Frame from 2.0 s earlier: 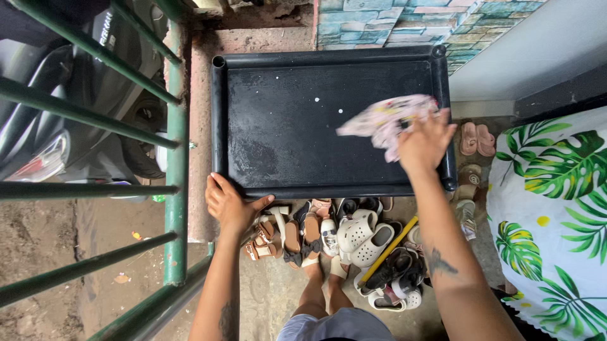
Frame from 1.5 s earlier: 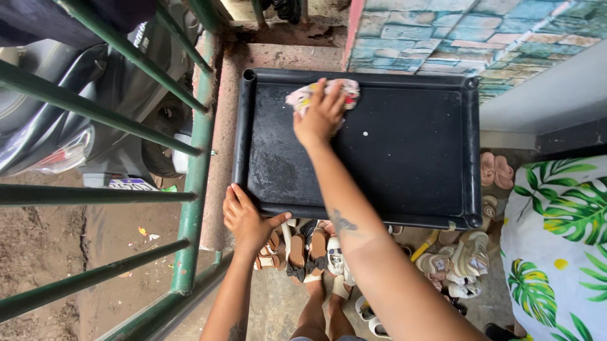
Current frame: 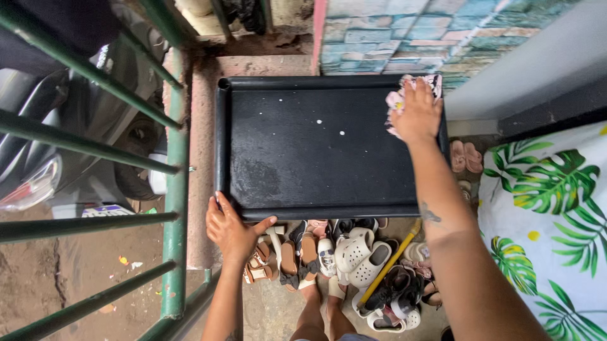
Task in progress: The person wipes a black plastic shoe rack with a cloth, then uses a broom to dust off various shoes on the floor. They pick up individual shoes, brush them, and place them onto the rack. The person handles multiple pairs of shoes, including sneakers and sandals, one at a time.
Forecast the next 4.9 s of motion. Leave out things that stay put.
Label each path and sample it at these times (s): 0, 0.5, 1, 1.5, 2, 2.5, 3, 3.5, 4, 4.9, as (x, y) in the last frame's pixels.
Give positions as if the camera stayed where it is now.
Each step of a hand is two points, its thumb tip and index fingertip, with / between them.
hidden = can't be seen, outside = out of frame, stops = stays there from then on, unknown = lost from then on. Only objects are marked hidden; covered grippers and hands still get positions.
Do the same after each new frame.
pink cartoon-print cloth: (412, 99) (433, 158) (310, 202) (286, 186) (295, 196) (389, 168) (339, 225) (374, 213) (421, 202) (356, 241)
left hand: (277, 220)/(214, 195) (267, 220)/(203, 196) (238, 220)/(202, 200) (230, 217)/(210, 202) (227, 217)/(208, 203) (223, 223)/(203, 210) (227, 238)/(186, 233) (337, 277)/(312, 256) (295, 300)/(277, 280) (345, 249)/(343, 232)
right hand: (388, 113)/(400, 81) (426, 187)/(429, 176) (293, 230)/(287, 201) (254, 227)/(248, 204) (291, 230)/(299, 204) (388, 174)/(397, 154) (369, 252)/(366, 226) (362, 247)/(358, 229) (425, 226)/(425, 213) (370, 245)/(373, 240)

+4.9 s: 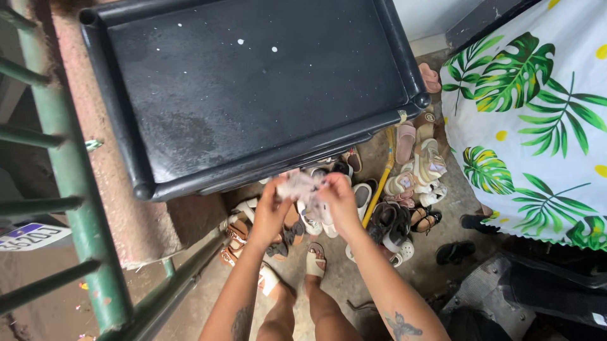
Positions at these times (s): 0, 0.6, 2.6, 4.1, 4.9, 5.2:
pink cartoon-print cloth: (303, 188) hidden hidden (345, 138) (310, 196) (317, 198)
left hand: (293, 200)/(285, 181) (241, 173)/(232, 169) (214, 126)/(197, 98) (253, 154)/(235, 134) (305, 203)/(285, 179) (311, 204)/(296, 179)
right hand: (322, 188)/(323, 181) (286, 122)/(298, 111) unknown

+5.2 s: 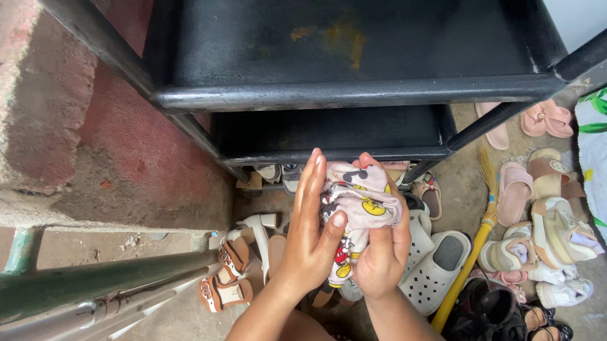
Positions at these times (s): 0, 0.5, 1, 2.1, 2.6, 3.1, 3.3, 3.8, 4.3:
pink cartoon-print cloth: (358, 204) (389, 199) (350, 84) (302, 147) (298, 143) (345, 134) (409, 126) (412, 126) (416, 125)
left hand: (343, 212)/(319, 159) (370, 221)/(341, 158) (316, 153)/(286, 97) (269, 127)/(242, 82) (267, 130)/(236, 86) (257, 132)/(236, 88) (251, 143)/(237, 86) (257, 142)/(246, 87) (259, 144)/(243, 86)
right hand: (379, 209)/(373, 168) (420, 196)/(417, 160) (287, 87)/(293, 64) (239, 165)/(249, 153) (294, 151)/(309, 133) (356, 149)/(351, 146) (402, 141)/(402, 130) (236, 157)/(232, 142) (402, 142)/(407, 128)

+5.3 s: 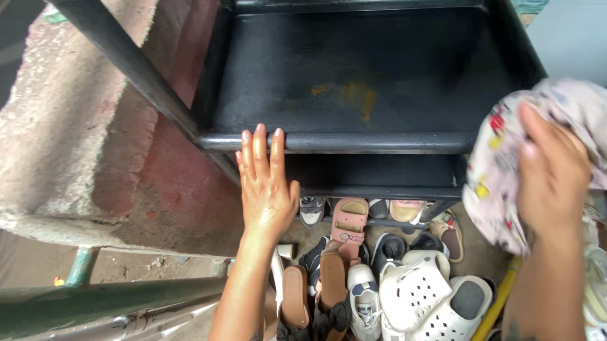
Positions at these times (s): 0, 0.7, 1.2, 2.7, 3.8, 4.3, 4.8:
pink cartoon-print cloth: (522, 152) (299, 102) (259, 67) (479, 100) (346, 189) (579, 189) (527, 162)
left hand: (287, 181)/(276, 131) (282, 187)/(272, 136) (274, 182)/(268, 136) (276, 176)/(281, 131) (304, 180)/(294, 137) (311, 186)/(296, 145) (303, 188)/(288, 148)
right hand: (514, 147)/(521, 115) (298, 134)/(298, 113) (237, 83)/(231, 54) (502, 126)/(503, 123) (341, 197)/(362, 174) (568, 190)/(586, 173) (519, 163)/(535, 156)

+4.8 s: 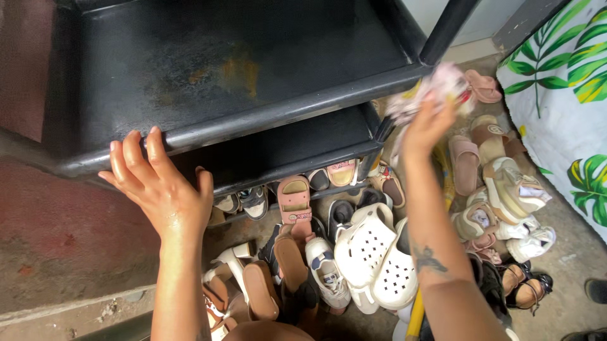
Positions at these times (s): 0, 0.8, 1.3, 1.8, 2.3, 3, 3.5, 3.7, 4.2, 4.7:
pink cartoon-print cloth: (429, 97) (125, 122) (264, 95) outside (142, 185) (351, 130) (275, 176) (370, 149) (254, 191) (307, 140)
left hand: (201, 176)/(154, 135) (113, 194)/(52, 152) (139, 237)/(90, 204) (129, 260)/(96, 229) (145, 227)/(103, 206) (189, 174)/(157, 129) (191, 182)/(167, 135) (196, 183)/(170, 135) (201, 181)/(163, 135) (180, 184)/(130, 147)
right hand: (421, 100)/(435, 89) (142, 161)/(138, 135) (274, 104)/(272, 78) outside (148, 219)/(136, 208) (336, 152)/(341, 136) (282, 190)/(279, 178) (359, 163)/(365, 147) (268, 202)/(261, 181) (272, 139)/(298, 117)

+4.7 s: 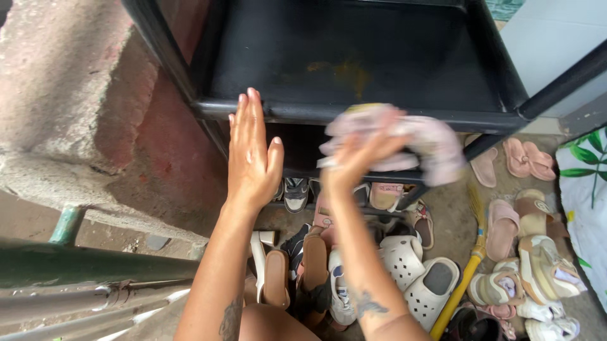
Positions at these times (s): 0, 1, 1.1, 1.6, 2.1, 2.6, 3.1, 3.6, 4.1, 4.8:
pink cartoon-print cloth: (394, 140) (464, 146) (439, 150) (429, 157) (544, 260) outside (453, 288) (462, 318) outside hidden
left hand: (274, 140)/(250, 92) (362, 154)/(342, 115) (379, 153)/(359, 115) (342, 166)/(328, 157) (354, 173)/(334, 161) (450, 338)/(474, 300) (423, 287)/(435, 271) (432, 315)/(451, 296) outside unknown
right hand: (361, 129)/(392, 117) (436, 159)/(473, 126) (411, 161)/(445, 123) (413, 165)/(421, 137) (566, 280)/(595, 252) outside (480, 335)/(495, 303) (471, 338)/(488, 315) outside unknown

